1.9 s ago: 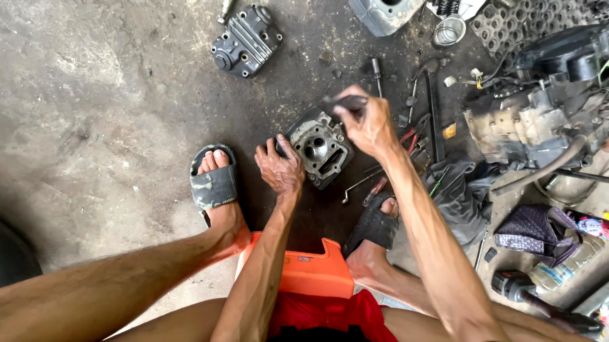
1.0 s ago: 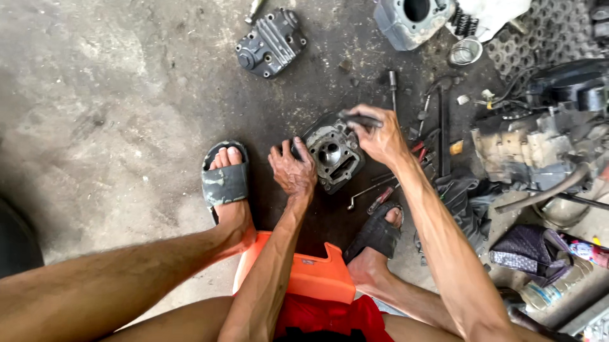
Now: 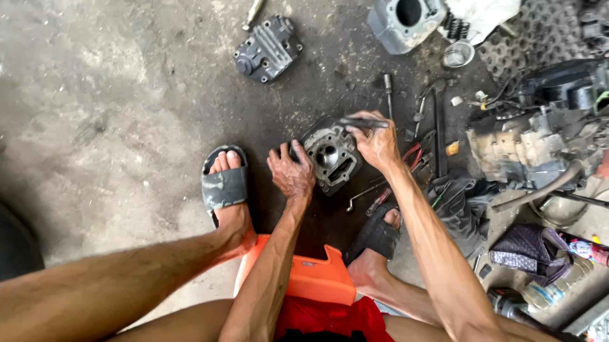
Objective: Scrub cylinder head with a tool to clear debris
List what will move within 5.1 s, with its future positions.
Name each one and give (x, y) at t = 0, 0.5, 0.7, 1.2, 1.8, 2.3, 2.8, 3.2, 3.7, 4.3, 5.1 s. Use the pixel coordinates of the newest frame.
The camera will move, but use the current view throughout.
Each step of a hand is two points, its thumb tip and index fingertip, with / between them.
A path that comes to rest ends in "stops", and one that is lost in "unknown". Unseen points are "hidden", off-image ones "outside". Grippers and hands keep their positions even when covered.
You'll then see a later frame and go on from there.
dark flat scraping tool: (364, 123) (359, 112) (354, 112) (363, 118) (363, 131) (370, 135) (377, 142) (370, 148) (385, 154) (379, 152) (371, 149)
right hand: (347, 130)/(348, 122) (351, 120)/(350, 111) (338, 122)/(337, 111) (352, 126)/(353, 118) (348, 138)/(349, 129) (353, 142)/(353, 133) (351, 144)/(359, 138) (354, 152)/(355, 144) (371, 161)/(370, 153) (354, 157)/(358, 151) (360, 158)/(357, 147)

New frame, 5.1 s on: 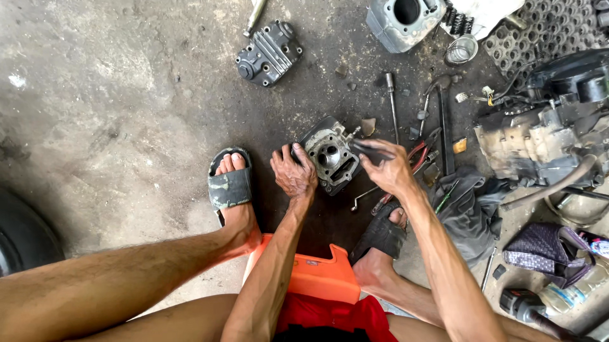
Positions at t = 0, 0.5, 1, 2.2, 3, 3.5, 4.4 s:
dark flat scraping tool: (371, 150) (376, 150) (373, 148) (377, 146) (376, 146) (376, 146) (383, 180)
right hand: (361, 160)/(358, 148) (366, 158)/(361, 150) (366, 159)/(361, 150) (367, 155)/(365, 146) (360, 152)/(359, 143) (360, 155)/(358, 145) (361, 180)/(368, 175)

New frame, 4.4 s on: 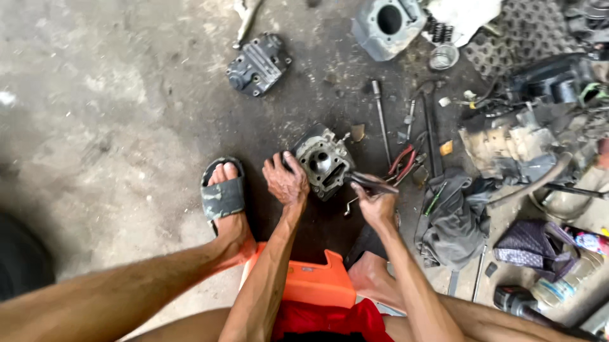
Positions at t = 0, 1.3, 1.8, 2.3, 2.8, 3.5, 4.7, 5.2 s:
dark flat scraping tool: (372, 183) (379, 146) (362, 147) (366, 157) (355, 155) (354, 154) (351, 152) (369, 141)
right hand: (351, 185)/(357, 180) (359, 151)/(366, 151) (350, 150)/(351, 144) (347, 166)/(349, 159) (345, 162)/(342, 155) (345, 158)/(344, 152) (350, 155)/(343, 149) (365, 149)/(365, 145)

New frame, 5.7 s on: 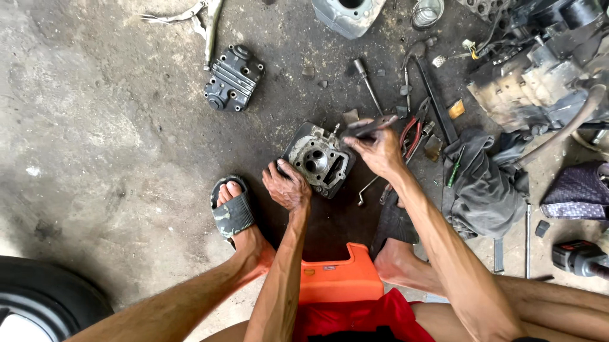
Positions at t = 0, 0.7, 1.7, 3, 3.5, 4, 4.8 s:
dark flat scraping tool: (371, 127) (357, 129) (350, 144) (350, 140) (343, 132) (348, 128) (376, 148)
right hand: (342, 141)/(348, 130) (342, 135)/(351, 125) (330, 149)/(336, 141) (339, 146)/(341, 137) (336, 135)/(337, 130) (339, 132)/(337, 126) (363, 157)/(361, 152)

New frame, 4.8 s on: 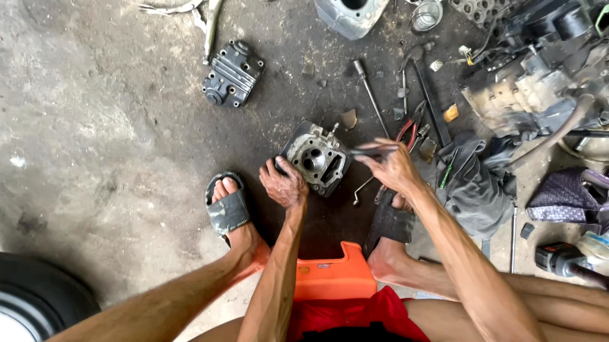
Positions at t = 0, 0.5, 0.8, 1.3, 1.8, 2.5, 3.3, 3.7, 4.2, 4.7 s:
dark flat scraping tool: (373, 150) (371, 152) (353, 141) (351, 136) (336, 134) (391, 140) (349, 122) (388, 108) (361, 117) (319, 100)
left hand: (278, 159)/(277, 161) (279, 161)/(277, 162) (280, 159)/(276, 158) (278, 160)/(277, 160) (278, 161)/(277, 162) (276, 161)/(278, 164) (277, 160)/(277, 163) (276, 161)/(275, 165) (275, 166)/(269, 167) (326, 185)/(274, 168)
right hand: (359, 159)/(358, 154) (356, 161)/(353, 155) (336, 146)/(333, 140) (335, 142)/(334, 136) (326, 136)/(324, 132) (368, 146)/(371, 142) (337, 138)/(340, 136) (391, 97)/(386, 105) (348, 142)/(352, 128) (310, 126)/(302, 116)

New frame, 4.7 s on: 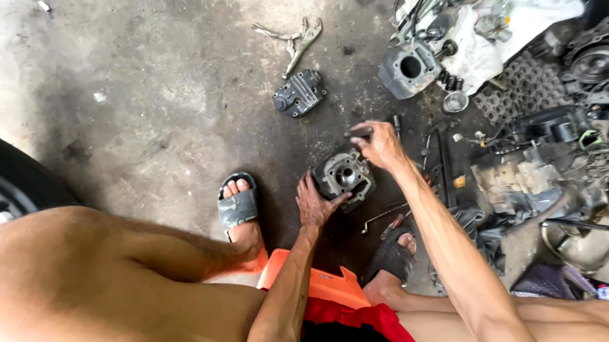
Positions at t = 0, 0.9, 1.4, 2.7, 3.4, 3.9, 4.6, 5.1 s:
dark flat scraping tool: (359, 133) (375, 149) (370, 146) (379, 171) (423, 186) (435, 179) stops
dark gray cloth rag: (473, 245) (473, 245) (473, 245) (473, 245) (473, 245) (473, 245) (541, 297) hidden
left hand: (350, 197)/(310, 170) (317, 169)/(305, 170) (316, 159)/(312, 162) (316, 156)/(314, 159) (315, 158)/(316, 162) (312, 157)/(312, 162) (314, 158)/(309, 160) (317, 154)/(306, 150)
right hand: (355, 142)/(351, 133) (364, 154)/(367, 149) (361, 150)/(364, 145) (365, 174)/(368, 165) (411, 188)/(412, 193) (463, 252)/(505, 282) outside unknown

